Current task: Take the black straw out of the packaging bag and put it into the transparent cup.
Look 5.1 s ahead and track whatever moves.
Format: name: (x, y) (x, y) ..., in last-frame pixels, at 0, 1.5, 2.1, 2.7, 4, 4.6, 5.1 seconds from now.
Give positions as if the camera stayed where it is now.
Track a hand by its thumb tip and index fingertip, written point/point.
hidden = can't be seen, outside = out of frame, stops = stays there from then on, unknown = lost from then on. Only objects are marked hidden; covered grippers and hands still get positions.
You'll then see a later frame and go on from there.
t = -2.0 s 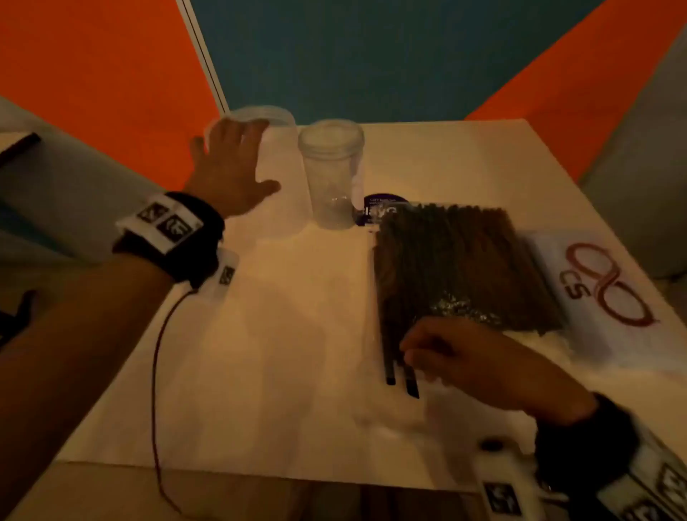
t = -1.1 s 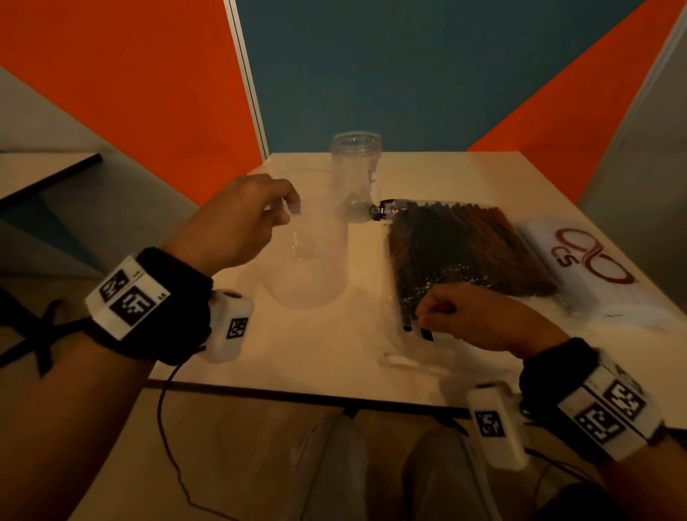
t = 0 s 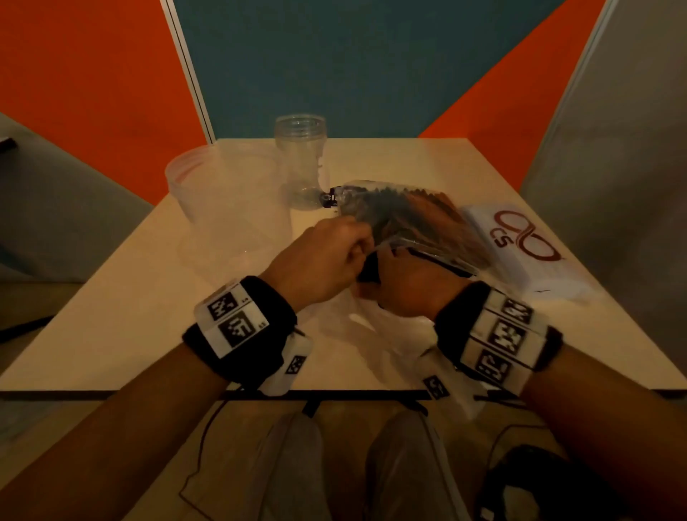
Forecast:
clear packaging bag of straws: (413, 236) (411, 235) (410, 237) (418, 238) (345, 268) stops
small bunch of black straws: hidden hidden (402, 272) (380, 190) (307, 81) (245, 119) (243, 168)
left hand: (359, 253)/(369, 255) (361, 268)/(369, 268) (363, 273)/(370, 265) (400, 239)/(397, 243) (263, 187)/(243, 173) (258, 188)/(211, 120) (278, 183)/(211, 76)
right hand: (355, 287)/(362, 258) (359, 272)/(367, 263) (423, 300)/(431, 321) (366, 158)/(369, 146) outside/(317, 7) (211, 101)/(226, 117) (205, 169)/(231, 171)

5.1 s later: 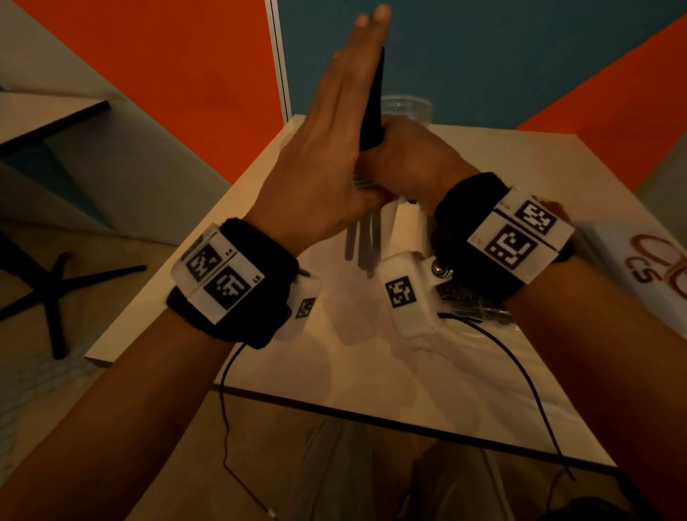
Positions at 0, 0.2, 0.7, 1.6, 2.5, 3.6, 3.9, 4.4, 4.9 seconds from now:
clear packaging bag of straws: (472, 295) (472, 295) (472, 295) (539, 261) (542, 256) (547, 261) (511, 257) stops
small bunch of black straws: (370, 161) (366, 191) (369, 204) (394, 220) stops
bunch of black straws: hidden hidden hidden hidden (481, 281) (524, 268) (540, 228) (513, 161) (498, 197)
left hand: (405, 182)/(353, 45) (402, 186)/(365, 45) (401, 193)/(384, 93) (483, 298)/(484, 283) (489, 261)/(494, 258) (520, 271)/(544, 234) (549, 242)/(563, 214) (552, 145)/(543, 156) (569, 149)/(545, 131)
right hand: (320, 157)/(340, 160) (332, 158)/(343, 164) (344, 151)/(346, 134) (502, 348)/(479, 336) (493, 286)/(492, 271) (526, 274)/(521, 252) (556, 225)/(552, 191) (468, 240)/(511, 187) (447, 230)/(465, 182)

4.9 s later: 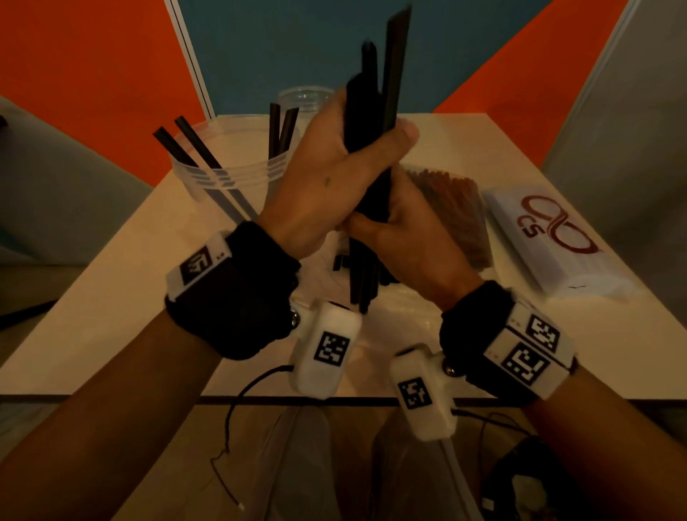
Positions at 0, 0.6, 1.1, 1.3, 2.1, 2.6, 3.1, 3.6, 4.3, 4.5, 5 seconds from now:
clear packaging bag of straws: (435, 220) (435, 220) (435, 220) (435, 220) (435, 220) (435, 220) (435, 220) (435, 220) (400, 218) (416, 223) (418, 218)
bunch of black straws: (370, 172) (370, 221) (378, 173) (373, 56) (280, 50) (266, 94) (255, 162) (261, 178) (240, 182) stops
left hand: (410, 121)/(395, 107) (406, 149)/(402, 140) (318, 81)/(325, 74) (264, 116)/(261, 130) (282, 161)/(231, 139) (279, 161)/(241, 128) (278, 155)/(247, 142) (283, 163)/(242, 128) (369, 277)/(378, 239) (372, 243)/(374, 239) (379, 219)/(384, 215)
right hand: (334, 209)/(348, 162) (331, 225)/(326, 200) (339, 162)/(342, 174) outside/(350, 9) outside (214, 93)/(233, 72) (198, 100)/(228, 77) (207, 84)/(211, 106) (387, 232)/(358, 248) (378, 298)/(360, 289) (357, 261)/(360, 258)

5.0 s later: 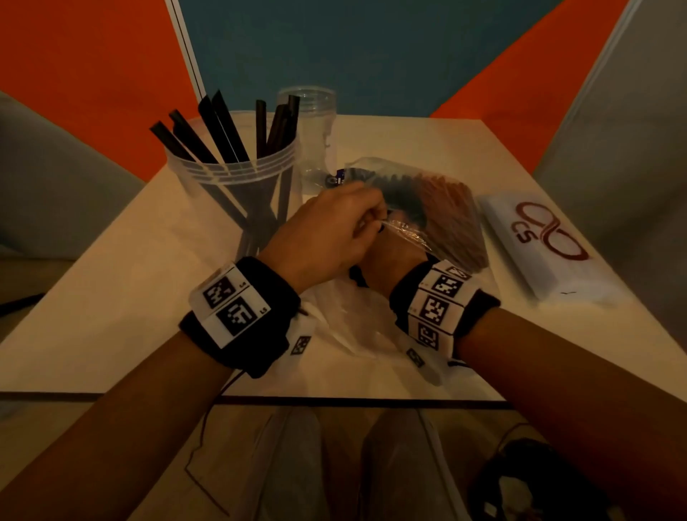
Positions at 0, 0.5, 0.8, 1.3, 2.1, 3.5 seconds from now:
clear packaging bag of straws: (419, 220) (418, 219) (418, 222) (417, 223) (395, 222) (395, 222)
bunch of black straws: hidden hidden (368, 254) (370, 270) (380, 212) (347, 214)
left hand: (379, 220)/(384, 216) (377, 223)/(382, 219) (377, 223)/(382, 218) (397, 292)/(428, 213) (393, 228)/(398, 167) (394, 150)/(372, 103)
right hand: (354, 262)/(357, 259) (362, 256)/(364, 255) (370, 267)/(367, 256) (376, 283)/(366, 272) (364, 248)/(369, 189) (311, 233)/(309, 222)

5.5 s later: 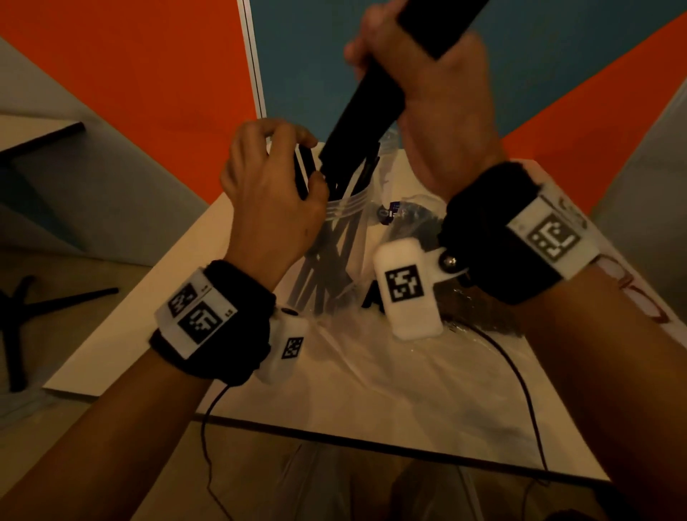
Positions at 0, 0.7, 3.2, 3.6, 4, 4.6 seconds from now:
clear packaging bag of straws: (451, 269) (451, 269) (485, 279) (478, 274) (496, 263) (513, 310)
bunch of black straws: (381, 97) (321, 154) (323, 211) stops
thick bunch of black straws: hidden hidden hidden (425, 320) (475, 331) (449, 260)
left hand: (316, 177)/(311, 144) (309, 180)/(286, 85) (448, 282)/(448, 272) (406, 333)/(462, 271) (484, 337)/(507, 283) (470, 274)/(484, 251)
right hand: (370, 38)/(366, 49) (288, 168)/(289, 156) (395, 303)/(394, 286) (433, 338)/(417, 323) (453, 359)/(435, 329) (404, 300)/(428, 233)

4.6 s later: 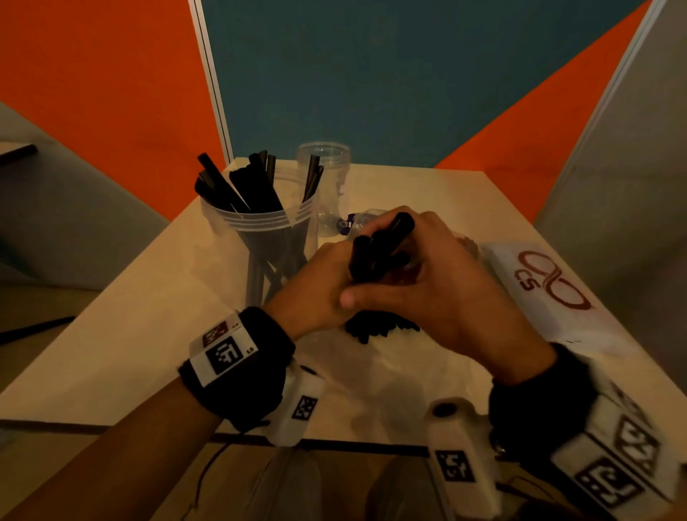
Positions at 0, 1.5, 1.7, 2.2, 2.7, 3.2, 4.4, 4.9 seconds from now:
thick bunch of black straws: (378, 258) (374, 262) (372, 264) (368, 275) hidden hidden (265, 223) (269, 201)
left hand: (400, 270)/(411, 248) (400, 308)/(397, 272) (401, 323)/(400, 278) (398, 326)/(391, 291) unknown
right hand: (337, 295)/(357, 234) (350, 209)/(354, 210) (342, 208)/(349, 210) (336, 229)/(338, 239) unknown

